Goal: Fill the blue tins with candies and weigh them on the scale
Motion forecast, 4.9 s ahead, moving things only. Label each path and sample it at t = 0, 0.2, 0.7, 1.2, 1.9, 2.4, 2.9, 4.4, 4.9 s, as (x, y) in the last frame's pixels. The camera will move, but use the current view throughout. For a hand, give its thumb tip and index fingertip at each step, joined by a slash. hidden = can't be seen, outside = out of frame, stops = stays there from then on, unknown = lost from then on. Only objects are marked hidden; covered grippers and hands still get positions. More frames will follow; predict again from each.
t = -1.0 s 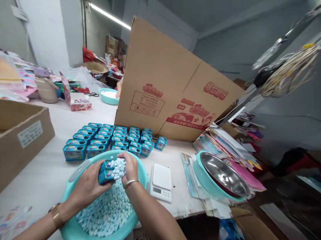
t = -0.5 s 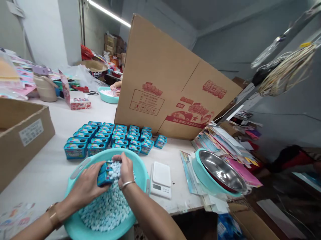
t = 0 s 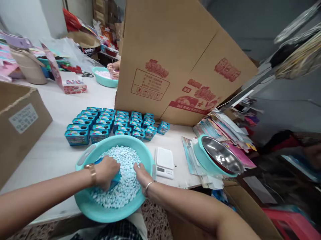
pair of blue candy tins: (111, 176) (110, 177) (113, 164) (113, 158) (115, 157) (111, 173) (109, 164) (109, 178) (93, 175)
left hand: (102, 185)/(114, 173) (107, 182)/(116, 170) (117, 168)/(112, 153) (119, 164)/(113, 149) (117, 166)/(113, 151) (111, 171)/(111, 166) (115, 166)/(110, 151) (112, 193)/(113, 162) (97, 186)/(95, 159)
right hand: (133, 165)/(134, 165) (131, 165)/(131, 164) (126, 144)/(125, 145) (125, 141)/(122, 142) (126, 140)/(118, 143) (116, 147)/(120, 154) (117, 143)/(113, 147) (141, 147)/(128, 150) unknown

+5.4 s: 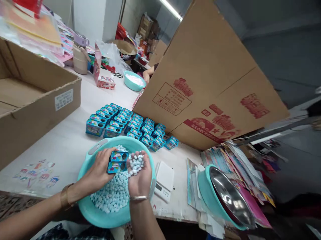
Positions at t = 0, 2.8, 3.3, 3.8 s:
pair of blue candy tins: (118, 162) hidden hidden (178, 153)

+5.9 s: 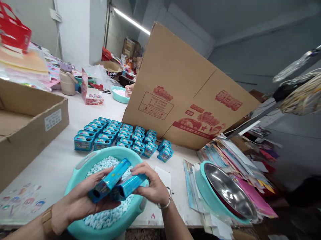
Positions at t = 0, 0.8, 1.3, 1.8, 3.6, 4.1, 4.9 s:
pair of blue candy tins: (118, 183) (111, 171) (113, 177) (93, 158) (110, 172) (112, 172) (106, 178)
left hand: (115, 169)/(116, 175) (102, 163)/(107, 160) (104, 195)/(118, 162) (102, 160)/(93, 153) (108, 181)/(111, 162) (107, 180)/(113, 161) (105, 183)/(110, 164)
right hand: (129, 194)/(132, 175) (90, 212)/(126, 167) (111, 192)/(120, 156) (83, 220)/(79, 210) unknown

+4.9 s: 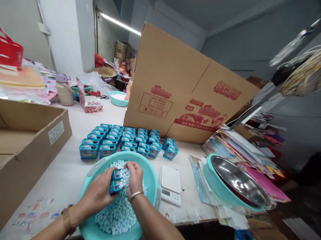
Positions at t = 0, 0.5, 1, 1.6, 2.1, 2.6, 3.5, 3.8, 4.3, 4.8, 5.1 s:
pair of blue candy tins: (116, 181) (116, 183) (117, 179) (118, 178) (117, 173) (117, 174) (106, 181) (111, 178) (120, 182) (124, 184) (121, 188)
left hand: (115, 186)/(118, 168) (110, 190)/(114, 178) (113, 186)/(116, 170) (120, 181)/(118, 165) (119, 180)/(120, 164) (116, 184)/(118, 166) (107, 193)/(111, 165) (109, 188)/(112, 166) (118, 190)/(121, 170) (120, 195)/(125, 173) (119, 200)/(124, 178)
right hand: (128, 158)/(127, 163) (134, 160)/(135, 163) (126, 160)/(126, 162) (128, 155)/(127, 157) (127, 153)/(124, 157) (134, 152)/(124, 159) (113, 181)/(118, 182) (130, 175)/(133, 173) (137, 164)/(134, 163) (136, 160)/(129, 167) (132, 162)/(127, 169)

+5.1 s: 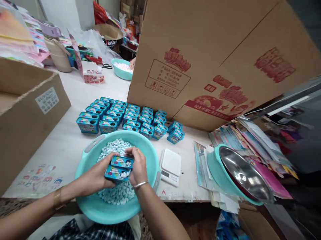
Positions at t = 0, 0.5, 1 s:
pair of blue candy tins: (119, 169) (116, 170) (108, 176)
left hand: (117, 180)/(123, 158) (113, 182)/(117, 152) (107, 188)/(117, 155)
right hand: (132, 145)/(126, 151) (141, 146)/(132, 143) (153, 150)/(143, 150)

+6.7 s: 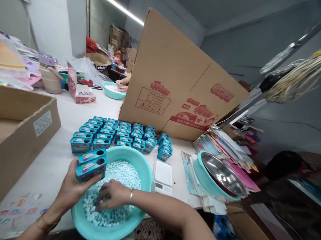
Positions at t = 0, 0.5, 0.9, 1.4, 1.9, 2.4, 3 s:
pair of blue candy tins: (91, 166) (114, 186) (112, 177) (113, 172) (113, 170) (110, 172) (102, 170)
left hand: (99, 172)/(89, 157) (100, 195)/(115, 180) (102, 187)/(111, 172) (112, 181)/(111, 163) (113, 179)/(113, 161) (109, 182)/(111, 162) (108, 175)/(102, 158)
right hand: (95, 211)/(97, 206) (128, 178)/(133, 174) (122, 162)/(120, 168) (122, 153)/(124, 155) (126, 150)/(124, 156) (131, 149)/(117, 158) (94, 192)/(96, 185)

